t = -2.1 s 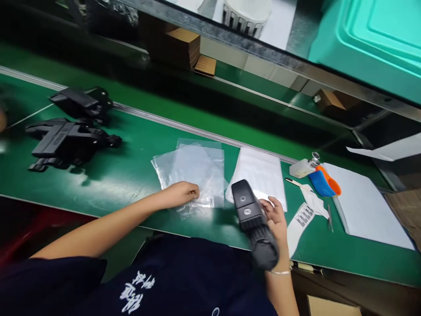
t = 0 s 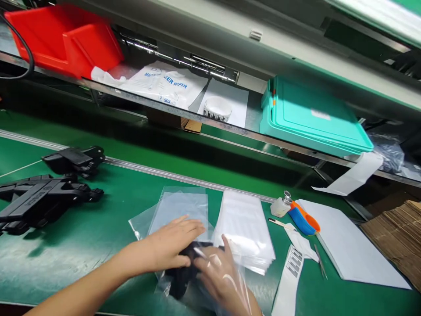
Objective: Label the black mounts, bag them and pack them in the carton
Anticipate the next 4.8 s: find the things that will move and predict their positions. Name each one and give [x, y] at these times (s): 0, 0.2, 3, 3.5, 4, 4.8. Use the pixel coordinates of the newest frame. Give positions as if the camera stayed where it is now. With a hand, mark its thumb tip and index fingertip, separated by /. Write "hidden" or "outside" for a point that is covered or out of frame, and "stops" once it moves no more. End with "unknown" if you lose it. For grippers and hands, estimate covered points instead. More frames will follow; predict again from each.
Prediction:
black plastic mount: [189, 266] [183, 282] hidden hidden hidden hidden
clear plastic bag: [201, 276] [194, 272] hidden hidden hidden hidden
black plastic mount: [41, 202] [41, 202] [41, 202] [58, 191] [185, 223] [208, 260]
left hand: [195, 268]/[210, 244] [188, 276]/[200, 250] [229, 261]/[232, 262] [52, 176]/[47, 177] [184, 231]/[191, 223] [207, 249]/[206, 238]
right hand: [198, 272]/[186, 260] [214, 271]/[220, 240] unknown

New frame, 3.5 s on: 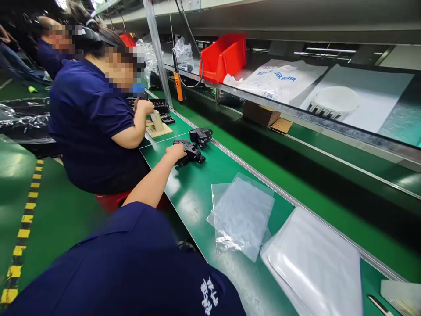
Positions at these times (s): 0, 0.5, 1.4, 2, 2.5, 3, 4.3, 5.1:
black plastic mount: [188, 151] [244, 212] [253, 261] [267, 270] [250, 259] [252, 249] [264, 253] [260, 232]
left hand: [190, 142]/[188, 141] [244, 218]/[250, 215] [259, 250]/[260, 240] [246, 255]/[263, 255] [242, 258]/[251, 231] [255, 222]/[254, 225] [261, 224]/[262, 225] [252, 204]/[253, 214]

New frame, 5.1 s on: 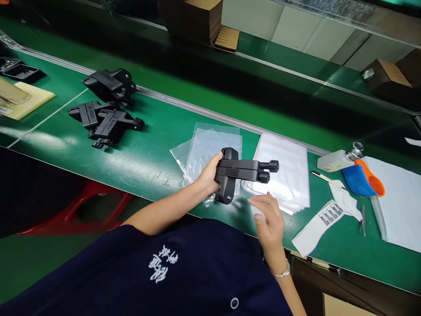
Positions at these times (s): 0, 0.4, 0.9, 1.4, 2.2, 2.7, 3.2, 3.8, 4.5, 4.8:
black plastic mount: [239, 171] [243, 171] [259, 196] [253, 199] [246, 191] [225, 193] [222, 184] [219, 174] stops
white strip of barcode labels: [318, 226] [318, 226] [318, 226] [318, 226] [318, 226] [318, 226] [315, 247] [312, 261] [307, 246] [315, 227]
small barcode label: hidden hidden hidden hidden hidden hidden hidden [318, 250] [377, 251] [370, 205]
left hand: [223, 151]/[228, 160] [226, 152]/[233, 160] [248, 198]/[260, 163] [251, 179]/[254, 168] [227, 172]/[236, 183] [231, 166]/[241, 174] unknown
right hand: [257, 213]/[248, 203] [249, 217]/[253, 201] [276, 191]/[268, 185] [270, 200]/[261, 188] [271, 195]/[265, 193] [263, 215]/[272, 191] [318, 267]/[323, 261] [315, 271]/[318, 264] [338, 257]/[363, 252] [333, 217]/[359, 211]

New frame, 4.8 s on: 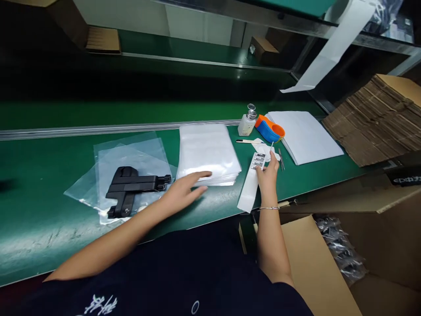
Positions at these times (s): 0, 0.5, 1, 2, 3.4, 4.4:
black plastic mount: [133, 187] [139, 193] [126, 199] [125, 200] [127, 201] [131, 198]
white strip of barcode labels: [251, 183] [258, 173] stops
small barcode label: [272, 146] [164, 181] [145, 197] stops
left hand: [204, 187]/[208, 174] [127, 191]/[129, 175] [131, 199]/[130, 180] [131, 199]/[130, 180] [131, 209]/[136, 200] [133, 209]/[141, 201]
right hand: [258, 168]/[270, 153] [166, 180]/[171, 186] [146, 190]/[153, 195] [145, 190]/[152, 196] [144, 190]/[152, 197] [157, 187]/[156, 177]

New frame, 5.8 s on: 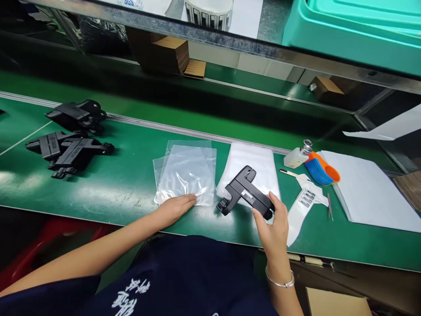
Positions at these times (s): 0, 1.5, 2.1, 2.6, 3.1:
black plastic mount: [246, 191] [220, 208] [228, 201] [249, 212] [271, 224]
clear plastic bag: [187, 176] [184, 175] [186, 191] [186, 186] [175, 171]
small barcode label: [248, 197] [223, 216] hidden hidden hidden
left hand: [189, 206]/[198, 203] [203, 195]/[214, 174] [179, 236]/[191, 227] [177, 217]/[185, 219] [177, 191]/[182, 192]
right hand: [254, 208]/[268, 193] [235, 224]/[248, 206] [241, 204]/[254, 189] unknown

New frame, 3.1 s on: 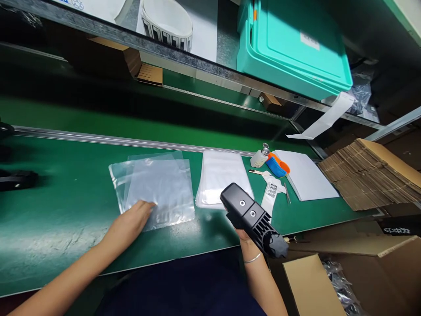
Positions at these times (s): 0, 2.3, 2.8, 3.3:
black plastic mount: [251, 218] [202, 239] outside outside
clear plastic bag: [145, 189] [198, 240] [356, 312] outside
left hand: [152, 211]/[157, 211] [205, 252]/[210, 193] [240, 239]/[244, 235] [254, 249]/[253, 249]
right hand: [242, 207]/[236, 190] [212, 226]/[218, 226] outside/[354, 297] outside

